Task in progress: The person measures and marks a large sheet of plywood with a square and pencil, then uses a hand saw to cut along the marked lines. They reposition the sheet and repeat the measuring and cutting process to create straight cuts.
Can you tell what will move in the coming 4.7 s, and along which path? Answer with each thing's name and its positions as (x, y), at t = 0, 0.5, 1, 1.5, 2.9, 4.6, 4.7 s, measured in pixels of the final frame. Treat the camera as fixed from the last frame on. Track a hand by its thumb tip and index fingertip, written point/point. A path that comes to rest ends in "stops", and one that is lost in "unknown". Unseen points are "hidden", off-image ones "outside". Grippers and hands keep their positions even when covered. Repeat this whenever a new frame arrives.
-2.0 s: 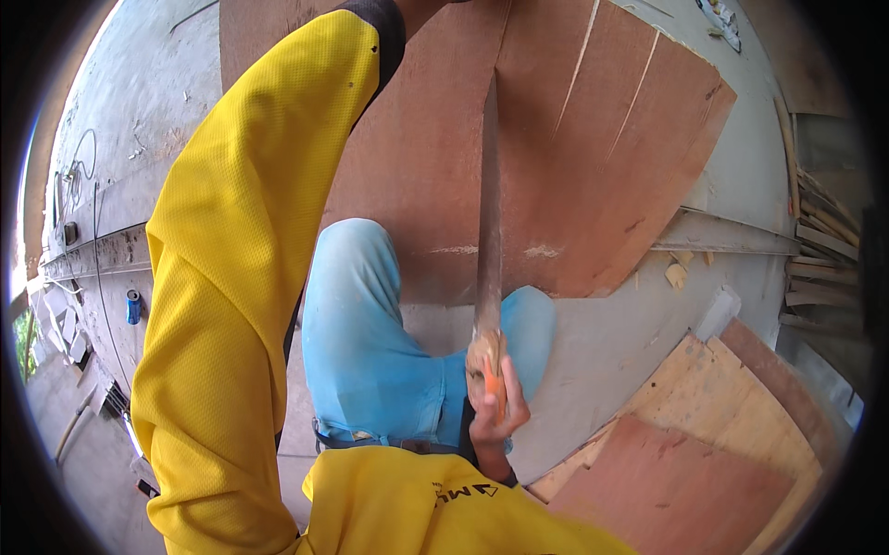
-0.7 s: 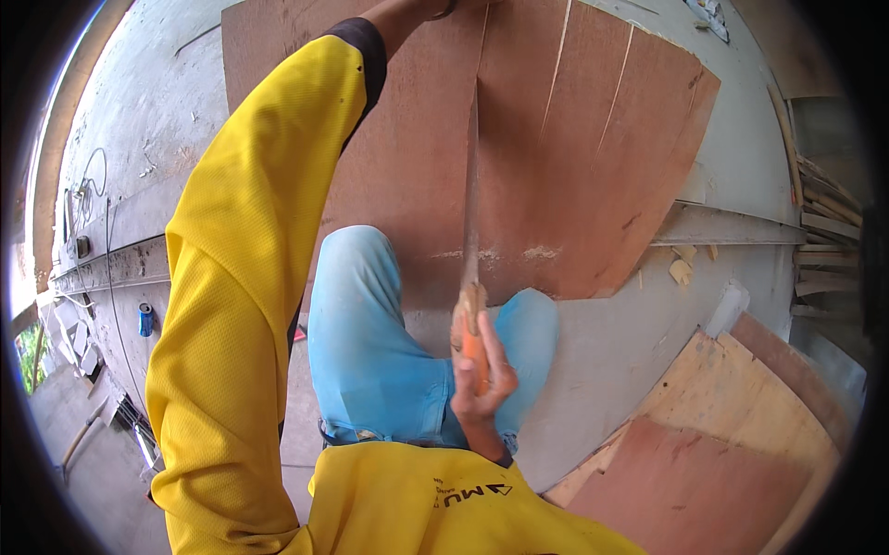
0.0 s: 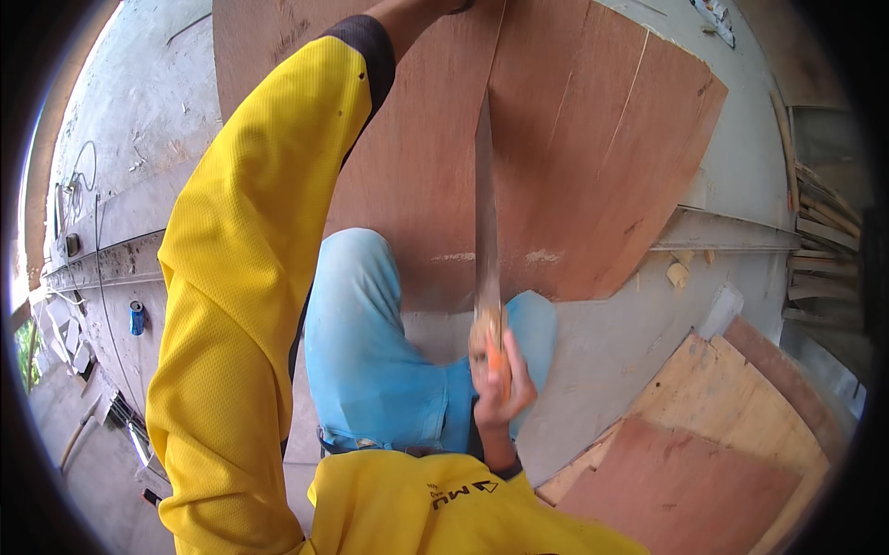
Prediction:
large reddish plywood sheet with slits: (511, 150) (511, 152) (505, 139) (521, 138) (572, 212) (487, 220) (495, 222)
hand saw with orange handle: (488, 271) (489, 272) (487, 266) (522, 337) (561, 423) stops
right hand: (495, 352)/(507, 307) (502, 352)/(511, 309) (501, 343)/(514, 304) (541, 464)/(550, 420) (562, 369)/(577, 357) (585, 372)/(587, 366) (561, 389)/(561, 384)

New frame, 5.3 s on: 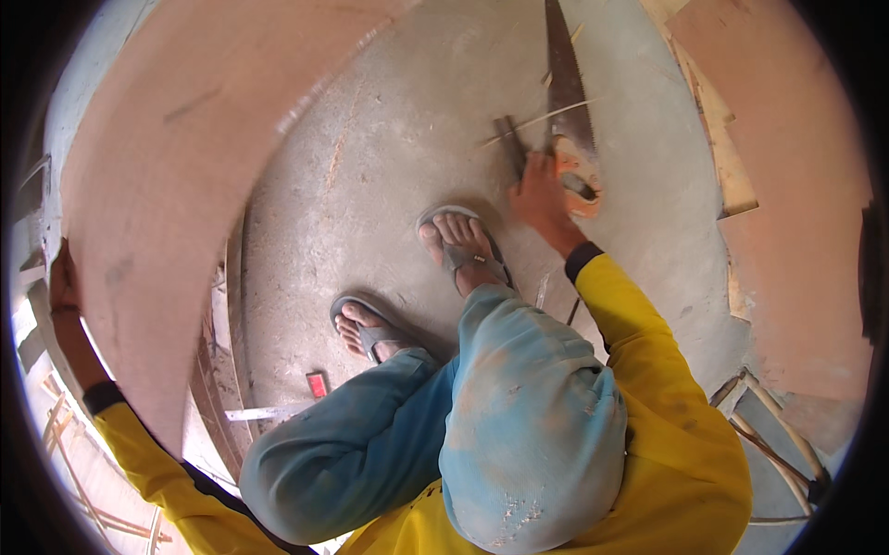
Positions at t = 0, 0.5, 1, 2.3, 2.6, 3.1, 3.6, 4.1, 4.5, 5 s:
large reddish plywood sheet with slits: (187, 132) (251, 176) (257, 150) (202, 188) (213, 176) (220, 161) (245, 142) (227, 152) stops
steel try square with red handle: (278, 412) (278, 412) (278, 412) (290, 409) (286, 406) (233, 298) (269, 236) (288, 225) (290, 222) (285, 258)
dark pencil: hidden hidden hidden (339, 296) (351, 293) (376, 285) (438, 251) (326, 175) (326, 173) (289, 142)
dark metal pincers: (514, 147) (482, 241) stops
left hand: (65, 240)/(72, 232) (52, 235)/(58, 230) (228, 262)/(244, 255) (305, 398)/(307, 414) (303, 394)/(309, 407) (267, 319)/(256, 328) (286, 254)/(288, 270) (308, 246)/(311, 265) (302, 252)/(318, 261) (315, 269)/(330, 289)
right hand: (515, 186)/(534, 153) (512, 113)/(503, 104) (502, 94)/(491, 96) (349, 290)/(321, 278) (364, 288)/(336, 284) (390, 263)/(371, 266) (445, 243)/(440, 238) (318, 188)/(312, 173) (316, 183)/(308, 168) (270, 169)/(278, 145)

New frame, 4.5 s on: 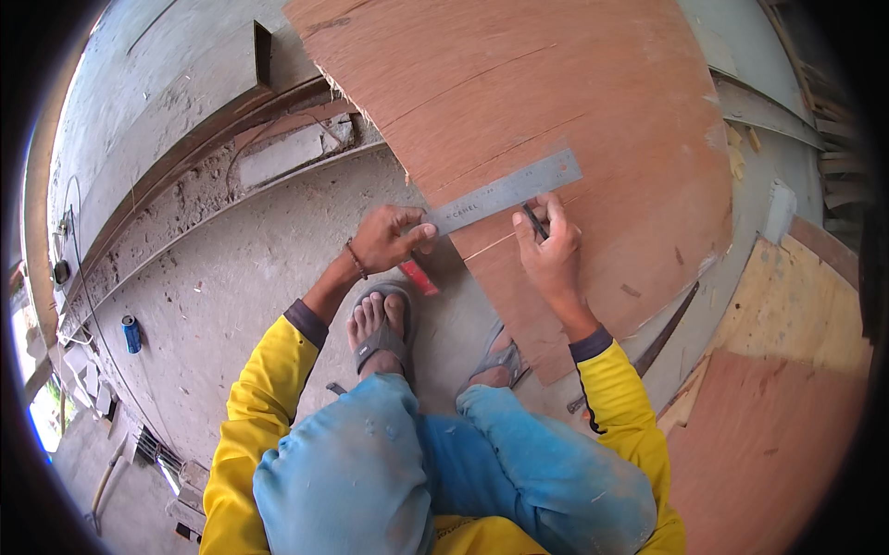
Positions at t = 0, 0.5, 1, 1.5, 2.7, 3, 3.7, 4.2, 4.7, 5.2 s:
steel try square with red handle: (472, 207) (467, 245) (459, 250) (444, 257) (471, 215) (473, 208) (469, 198) (467, 190) stops
dark pencil: (535, 222) (578, 195) (569, 177) (566, 202) (577, 187) (578, 182) (579, 173) (576, 174) (635, 197) (614, 170)
left hand: (436, 227)/(425, 241) (435, 257)/(423, 283) (424, 255)/(455, 288) (353, 226)/(379, 239) (426, 236)/(422, 236) (429, 227)/(425, 226) (426, 215)/(424, 214) (424, 211)/(419, 209) (423, 212)/(418, 209) (419, 212)/(412, 209)
right hand: (520, 215)/(528, 198) (551, 187)/(556, 169) (536, 174)/(544, 197) (534, 198)/(537, 219) (549, 185)/(552, 211) (550, 180)/(554, 203) (550, 171)/(553, 191) (549, 170)/(547, 181) (663, 167)/(621, 164) (609, 154)/(590, 147)

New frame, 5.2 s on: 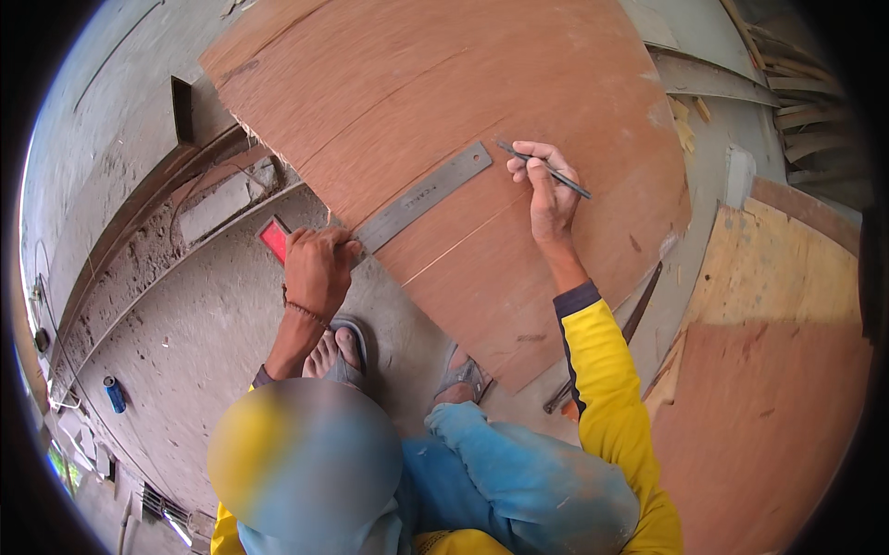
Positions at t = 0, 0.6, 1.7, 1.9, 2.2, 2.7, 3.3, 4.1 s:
steel try square with red handle: (397, 215) (397, 212) (358, 195) (348, 172) (354, 165) stops
dark pencil: (546, 169) (535, 162) (555, 173) (553, 173) (555, 172) (557, 172) (548, 156) (497, 109)
left hand: (354, 244)/(347, 242) (350, 245)/(343, 242) (312, 229)/(306, 227) (306, 202)/(301, 197) (311, 195)/(308, 189) (312, 197)/(310, 193) (314, 193)/(308, 193) (308, 198)/(304, 198)
right hand: (538, 153)/(518, 149) (514, 152)/(504, 147) (552, 159)/(535, 149) (552, 158)/(535, 146) (551, 159)/(535, 148) (556, 158)/(537, 145) (543, 140)/(524, 128) (477, 93)/(464, 92)

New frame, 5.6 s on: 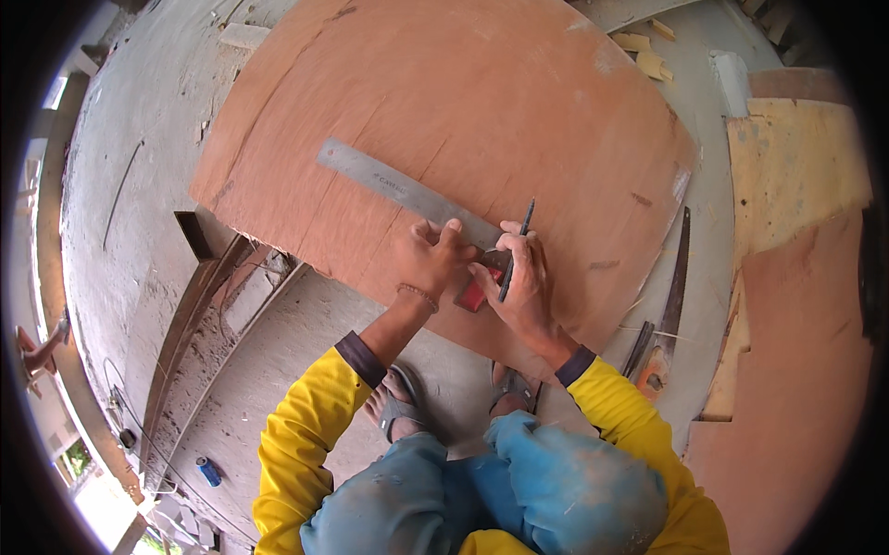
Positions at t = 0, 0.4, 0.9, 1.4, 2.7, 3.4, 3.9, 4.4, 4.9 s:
dark pencil: (517, 250) (506, 266) (507, 272) (522, 255) (515, 270) (521, 271) stops
left hand: (455, 216)/(451, 236) (405, 218)/(389, 211) (405, 207)/(352, 138) (405, 211)/(361, 134) (394, 208)/(339, 129) (392, 207)/(334, 132) stops
right hand: (477, 266)/(502, 244) (475, 290)/(496, 266) (489, 281)/(500, 273) (513, 258)/(519, 260) (473, 290)/(507, 274) (477, 288)/(511, 275) stops

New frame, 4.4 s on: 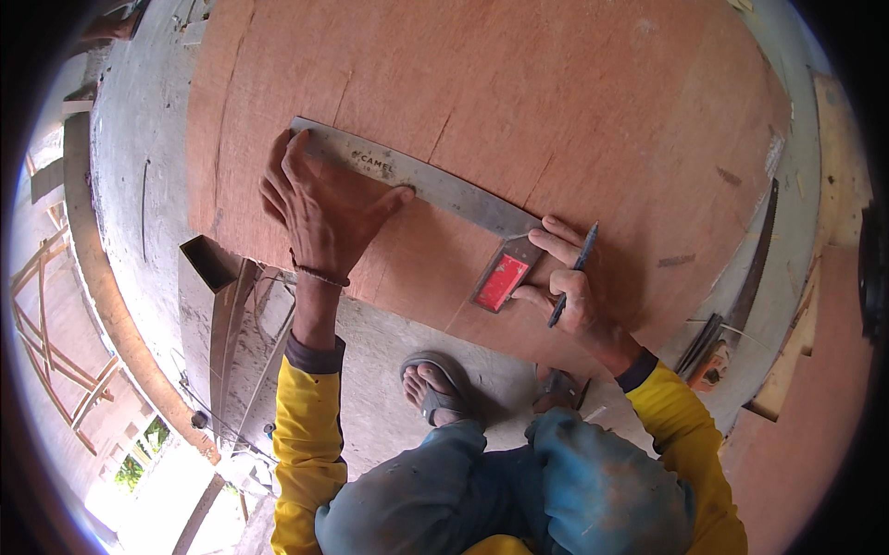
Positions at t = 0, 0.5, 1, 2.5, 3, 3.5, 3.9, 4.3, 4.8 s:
steel try square with red handle: (447, 191) (446, 189) (447, 191) (445, 185) (450, 179) (455, 180) (451, 182) (440, 177) (302, 370)
dark pencil: (574, 275) (576, 272) (576, 272) (431, 134) (559, 197) (600, 224) (631, 214) (661, 247) (518, 290)
left hand: (405, 194)/(309, 127) (405, 195)/(308, 131) (405, 194)/(309, 131) (415, 190)/(309, 133) (413, 182)/(309, 126) (409, 183)/(310, 125) (404, 181)/(308, 130) (525, 272)/(490, 243) (381, 385)/(347, 380)
right hand: (519, 288)/(556, 280) (521, 285)/(559, 280) (520, 291)/(560, 278) (381, 138)/(408, 134) (524, 186)/(532, 182) (566, 207)/(581, 213) (626, 217)/(605, 194) (640, 241)/(646, 219) (513, 275)/(508, 293)

